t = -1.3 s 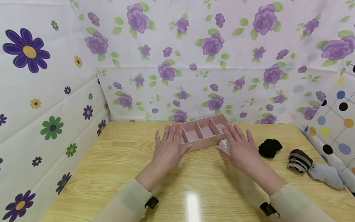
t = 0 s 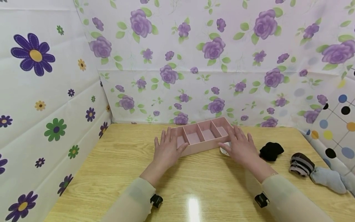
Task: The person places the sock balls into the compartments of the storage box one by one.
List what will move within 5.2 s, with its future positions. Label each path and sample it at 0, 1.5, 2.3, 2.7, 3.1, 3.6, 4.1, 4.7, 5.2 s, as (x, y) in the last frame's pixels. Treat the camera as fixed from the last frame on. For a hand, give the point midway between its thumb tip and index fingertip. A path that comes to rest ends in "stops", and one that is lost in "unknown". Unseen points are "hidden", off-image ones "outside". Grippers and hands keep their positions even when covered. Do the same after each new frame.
pink four-compartment storage box: (202, 136) (200, 139) (198, 142) stops
white sock ball: (226, 149) (227, 155) (228, 162) (228, 164) (228, 164) (231, 164) stops
right hand: (220, 134) (219, 145) (218, 153) (218, 156) (220, 156) (227, 154) (230, 157) (229, 162) (229, 162)

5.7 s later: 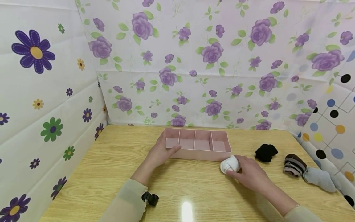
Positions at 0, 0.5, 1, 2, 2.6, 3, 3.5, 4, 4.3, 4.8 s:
white sock ball: (230, 165) (231, 164) (237, 160) (229, 138) (223, 138) (221, 139) (221, 140) (220, 141) stops
right hand: (226, 163) (227, 163) (233, 158) (226, 136) (220, 135) (218, 136) (219, 136) (220, 135) (221, 135) (230, 134)

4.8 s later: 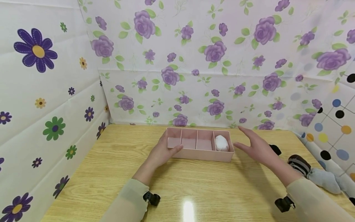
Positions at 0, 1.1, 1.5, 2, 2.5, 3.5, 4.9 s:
black sock ball: (272, 151) (272, 151) (272, 151) (272, 151) (269, 153) (269, 153) (259, 140)
right hand: (232, 134) (258, 140) (262, 144) (264, 147) (263, 150) (263, 150) (253, 137)

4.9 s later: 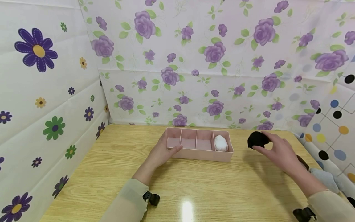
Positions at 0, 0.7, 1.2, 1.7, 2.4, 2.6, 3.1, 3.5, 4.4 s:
black sock ball: (258, 140) (241, 134) (228, 133) (218, 134) (208, 137) (207, 138) (204, 142) stops
right hand: (252, 138) (236, 132) (225, 131) (215, 132) (205, 135) (204, 135) (204, 135) (207, 134) (224, 139)

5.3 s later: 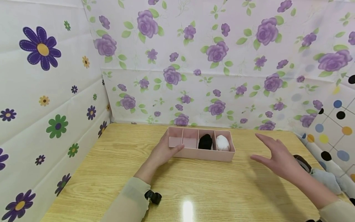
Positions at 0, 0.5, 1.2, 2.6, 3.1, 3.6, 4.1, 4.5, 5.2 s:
dark striped sock ball: (301, 164) (301, 164) (301, 164) (299, 165) (299, 166) (299, 165) (299, 165) (295, 161) (280, 154)
right hand: (249, 144) (262, 146) (279, 147) (290, 159) (290, 160) (289, 160) (290, 160) (287, 156) (272, 149)

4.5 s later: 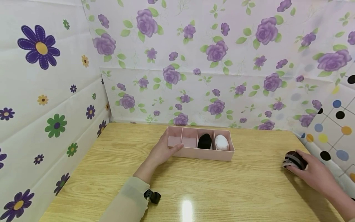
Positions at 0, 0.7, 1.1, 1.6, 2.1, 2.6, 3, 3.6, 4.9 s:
dark striped sock ball: (295, 161) (279, 153) (269, 149) (256, 143) (244, 138) (232, 135) (220, 134) (206, 132) (194, 136)
right hand: (286, 155) (271, 149) (262, 145) (250, 139) (238, 135) (227, 133) (216, 131) (201, 129) (189, 131)

